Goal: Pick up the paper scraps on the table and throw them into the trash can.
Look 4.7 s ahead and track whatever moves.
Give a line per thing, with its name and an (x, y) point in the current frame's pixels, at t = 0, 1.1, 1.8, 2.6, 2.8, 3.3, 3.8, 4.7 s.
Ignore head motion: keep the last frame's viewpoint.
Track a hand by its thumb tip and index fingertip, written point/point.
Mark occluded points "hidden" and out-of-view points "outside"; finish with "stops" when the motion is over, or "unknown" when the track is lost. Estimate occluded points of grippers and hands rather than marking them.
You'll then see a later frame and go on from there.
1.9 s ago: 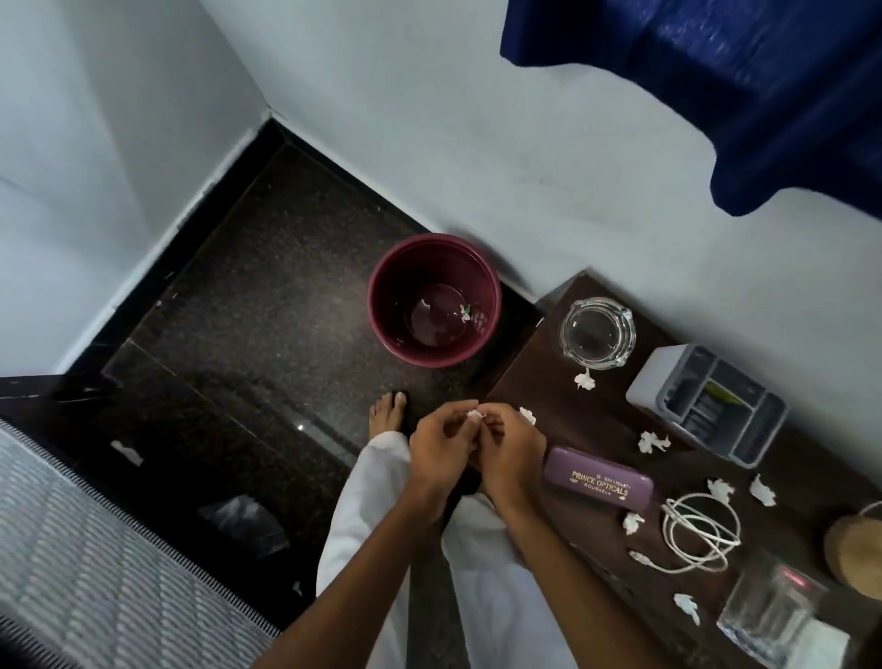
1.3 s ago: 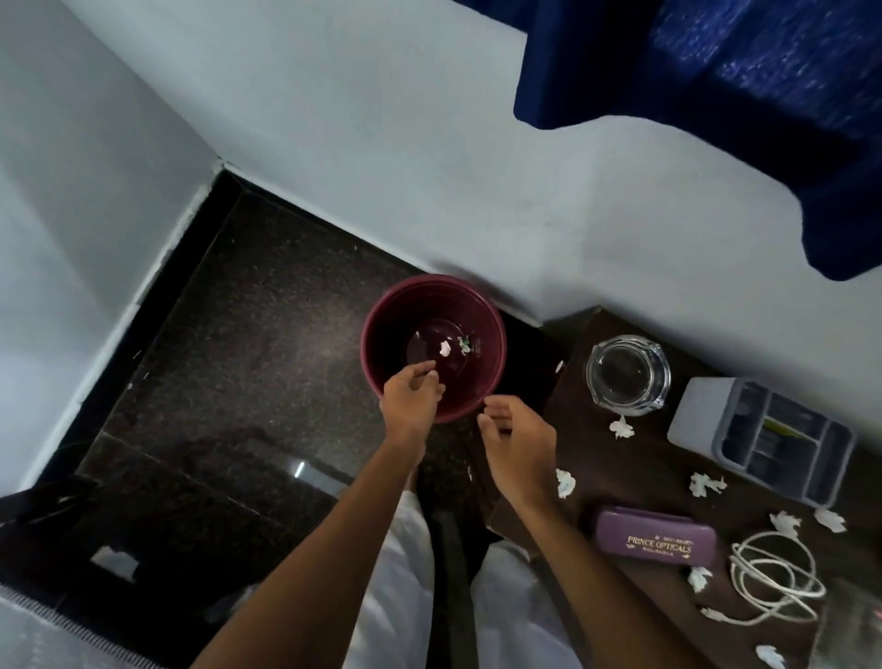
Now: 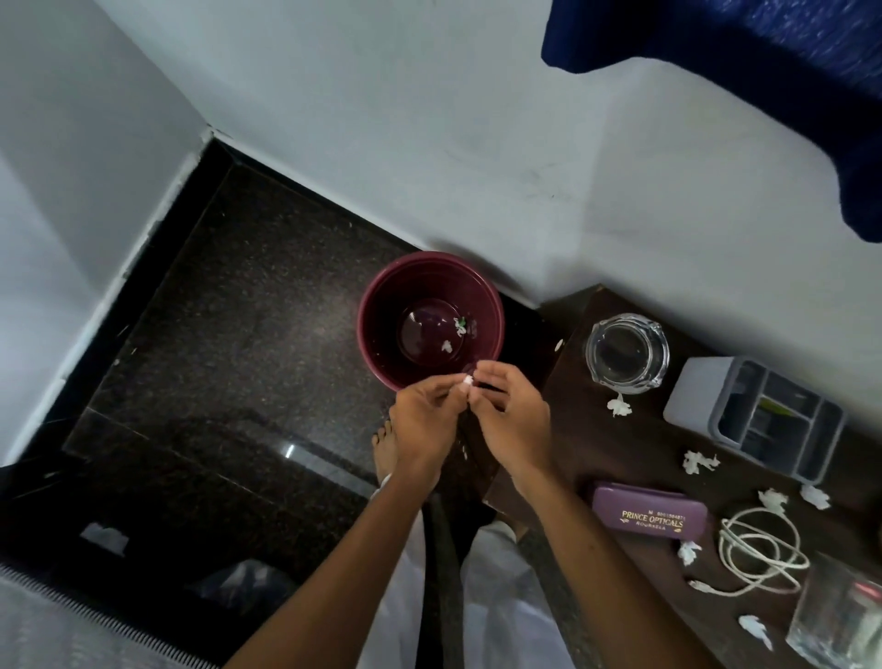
crumpled white paper scrap: (619, 406) (619, 407) (532, 392) (471, 327) (478, 326) hidden hidden hidden
crumpled white paper scrap: (699, 462) (699, 462) (699, 462) (699, 462) (699, 462) (701, 460) (676, 461) (477, 368)
left hand: (463, 388)/(465, 376) (560, 412)/(573, 408) (523, 379)/(535, 372) (456, 338)/(461, 334) (528, 370)/(540, 366) (636, 446)/(652, 444) (622, 446)/(637, 443) (482, 367)/(480, 356)
right hand: (475, 389)/(478, 364) (621, 412)/(650, 414) (528, 398)/(528, 380) (544, 387)/(552, 374) (597, 411)/(609, 400) (703, 464)/(720, 460) (680, 458)/(675, 450) (511, 390)/(508, 363)

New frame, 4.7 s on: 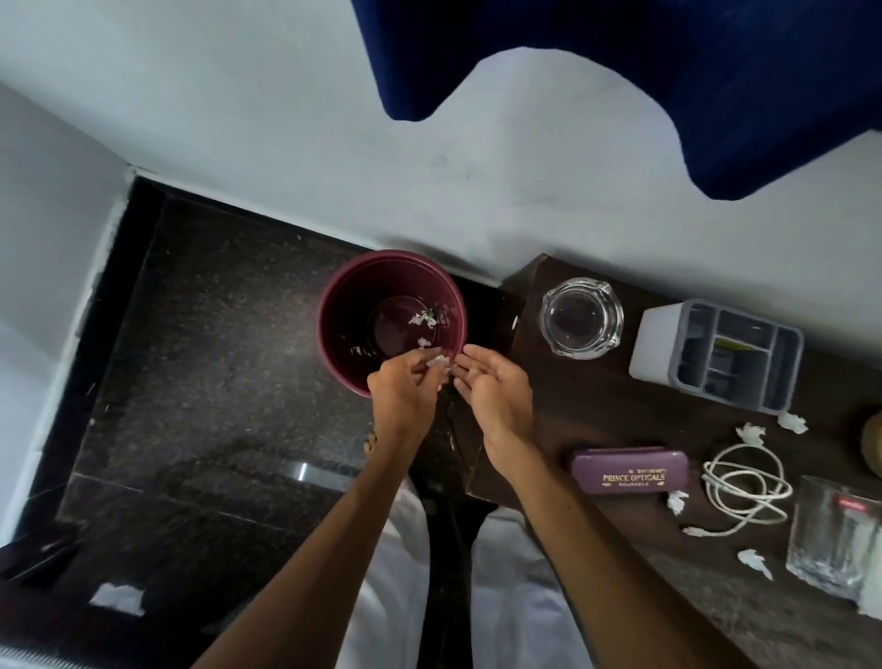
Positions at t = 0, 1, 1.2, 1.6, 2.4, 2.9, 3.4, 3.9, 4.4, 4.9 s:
crumpled white paper scrap: (677, 502) (677, 502) (677, 501) (663, 492) (599, 455) (437, 371) hidden hidden hidden hidden
crumpled white paper scrap: (792, 422) (792, 422) (792, 422) (792, 422) (792, 422) (792, 422) (792, 422) (792, 422) (782, 416) (751, 404)
left hand: (440, 361)/(438, 350) (622, 469)/(632, 464) (661, 503)/(678, 503) (658, 506)/(674, 502) (609, 467)/(610, 451) (438, 374)/(435, 371) (410, 353)/(414, 345) (616, 452)/(630, 450) (716, 465)/(725, 462) (717, 452)/(732, 451)
right hand: (473, 378)/(467, 351) (655, 486)/(644, 470) (700, 523)/(702, 508) (680, 506)/(689, 492) (629, 472)/(625, 468) (510, 420)/(507, 410) (488, 401)/(487, 392) (699, 456)/(699, 443) (823, 446)/(820, 438) (787, 427)/(780, 419)

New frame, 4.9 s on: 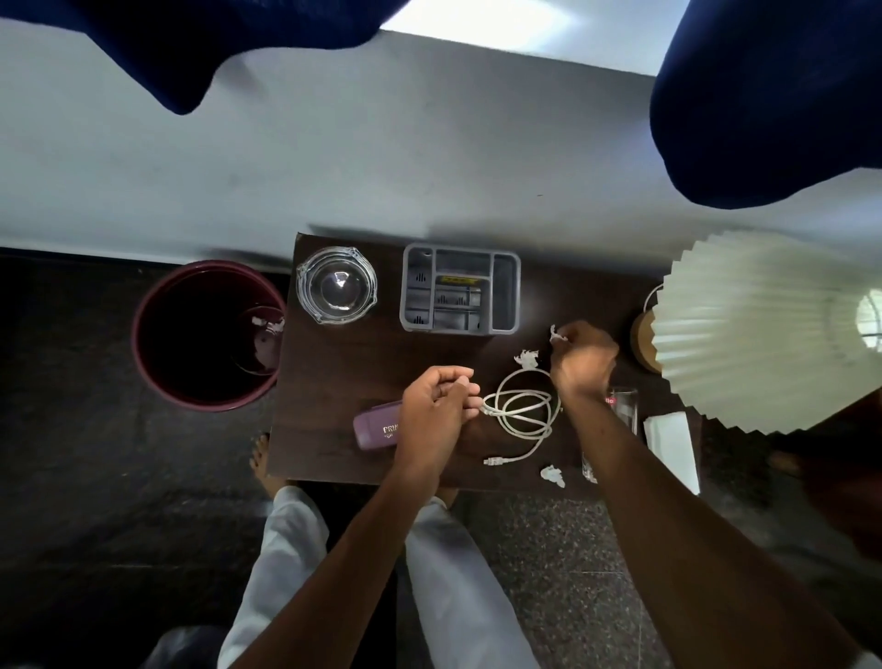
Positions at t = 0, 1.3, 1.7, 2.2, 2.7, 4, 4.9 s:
crumpled white paper scrap: (557, 334) (265, 361) (243, 353) (253, 353) (253, 353) (253, 353) hidden
crumpled white paper scrap: (526, 359) (526, 359) (526, 359) (526, 359) (523, 358) (526, 348) (218, 352)
left hand: (462, 379)/(472, 376) (225, 363)/(228, 360) (191, 369)/(198, 361) (299, 385)/(313, 376) (438, 357)/(446, 353) (401, 378)/(407, 373) (216, 355)/(217, 348)
right hand: (562, 346)/(559, 340) (305, 398)/(305, 376) (289, 398)/(282, 380) (444, 377)/(439, 364) (529, 357)/(533, 348) (522, 350)/(523, 350) (264, 372)/(248, 364)

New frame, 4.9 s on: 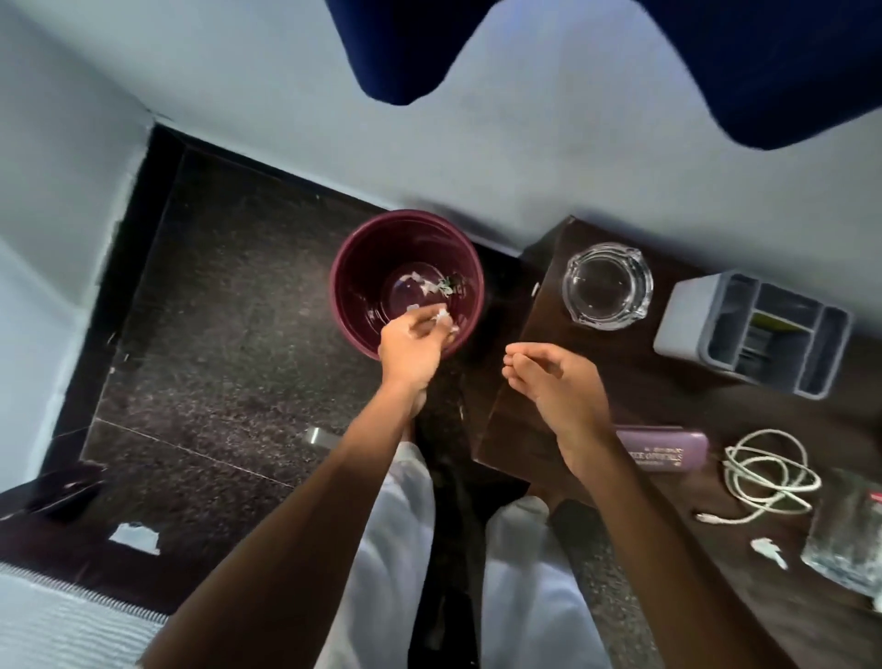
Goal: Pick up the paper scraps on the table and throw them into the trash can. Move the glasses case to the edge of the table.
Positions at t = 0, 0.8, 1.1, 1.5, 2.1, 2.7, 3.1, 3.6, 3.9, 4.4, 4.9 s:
crumpled white paper scrap: (768, 550) (768, 550) (768, 550) (771, 553) (754, 544) (670, 464) (527, 372) (420, 310) (443, 291) hidden hidden
left hand: (447, 322)/(447, 314) (498, 329)/(507, 324) (658, 426)/(674, 427) (727, 481)/(747, 487) (732, 497)/(742, 496) (667, 467)/(670, 458) (528, 376)/(528, 365) (423, 314)/(420, 306) (415, 308)/(408, 295) (522, 392)/(530, 385) (599, 453)/(580, 428)
right hand: (519, 361)/(508, 350) (579, 384)/(577, 374) (719, 508)/(720, 499) (778, 568)/(786, 544) (757, 545)/(761, 529) (688, 474)/(701, 452) (590, 416)/(592, 387) (532, 377)/(529, 365) (534, 378)/(531, 366) (616, 442)/(609, 428) (689, 497)/(706, 458)

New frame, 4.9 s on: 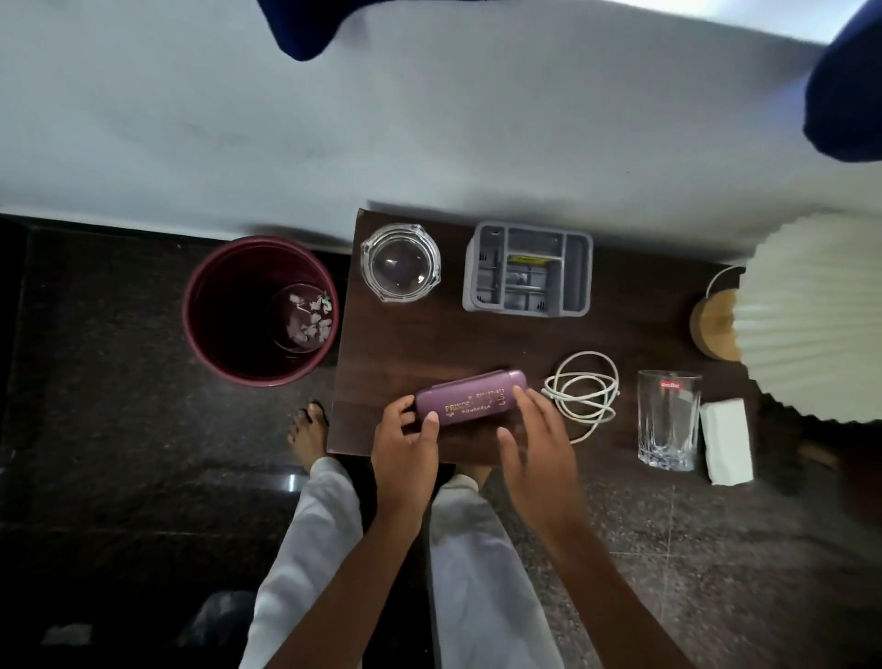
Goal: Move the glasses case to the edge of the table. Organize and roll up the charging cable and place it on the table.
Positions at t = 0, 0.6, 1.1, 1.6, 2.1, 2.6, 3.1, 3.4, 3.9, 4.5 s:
purple glasses case: (471, 397) (473, 392) (641, 335) (662, 303) (645, 280) (633, 279) stops
white charging cable: (582, 392) (582, 392) (582, 392) (582, 392) (582, 392) (582, 392) (582, 392) (582, 392) (582, 392) (617, 430)
left hand: (429, 411)/(414, 394) (427, 400)/(417, 388) (576, 334)/(568, 322) (591, 328)/(586, 318) (579, 361)/(582, 356) (562, 367)/(567, 362) (547, 376)/(554, 368) (543, 401)/(552, 400) (568, 451)/(555, 426) (599, 497)/(602, 507)
right hand: (506, 427)/(518, 390) (507, 425)/(516, 393) (664, 343)/(646, 342) (672, 301)/(664, 312) (655, 269)/(643, 286) (642, 272)/(636, 295) (633, 303)/(639, 309) (630, 383)/(619, 377) (601, 474)/(597, 466) (647, 493)/(658, 461)

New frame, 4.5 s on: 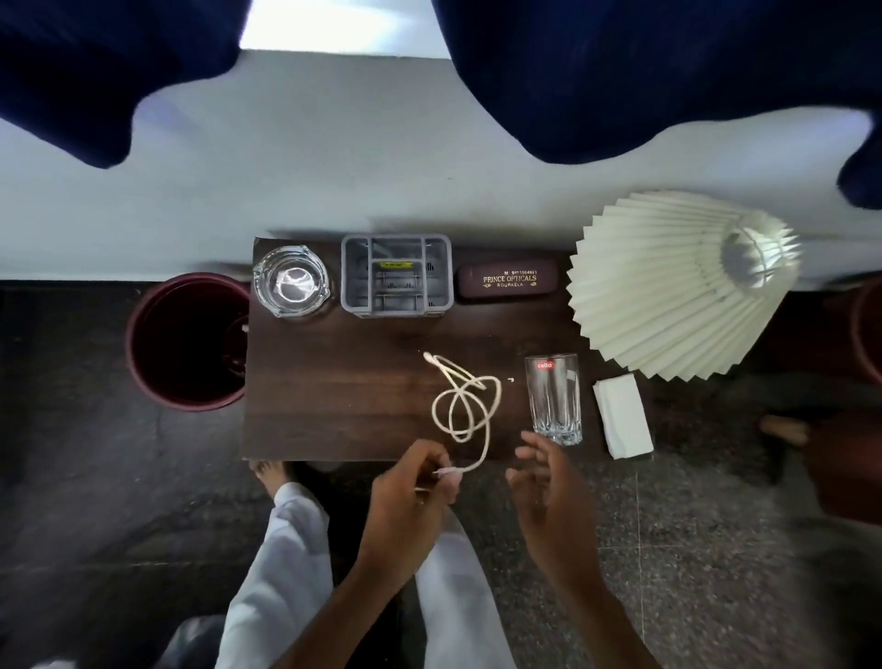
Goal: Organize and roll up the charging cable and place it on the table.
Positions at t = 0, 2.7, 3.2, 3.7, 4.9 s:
right hand: (513, 465)/(523, 434) outside unknown

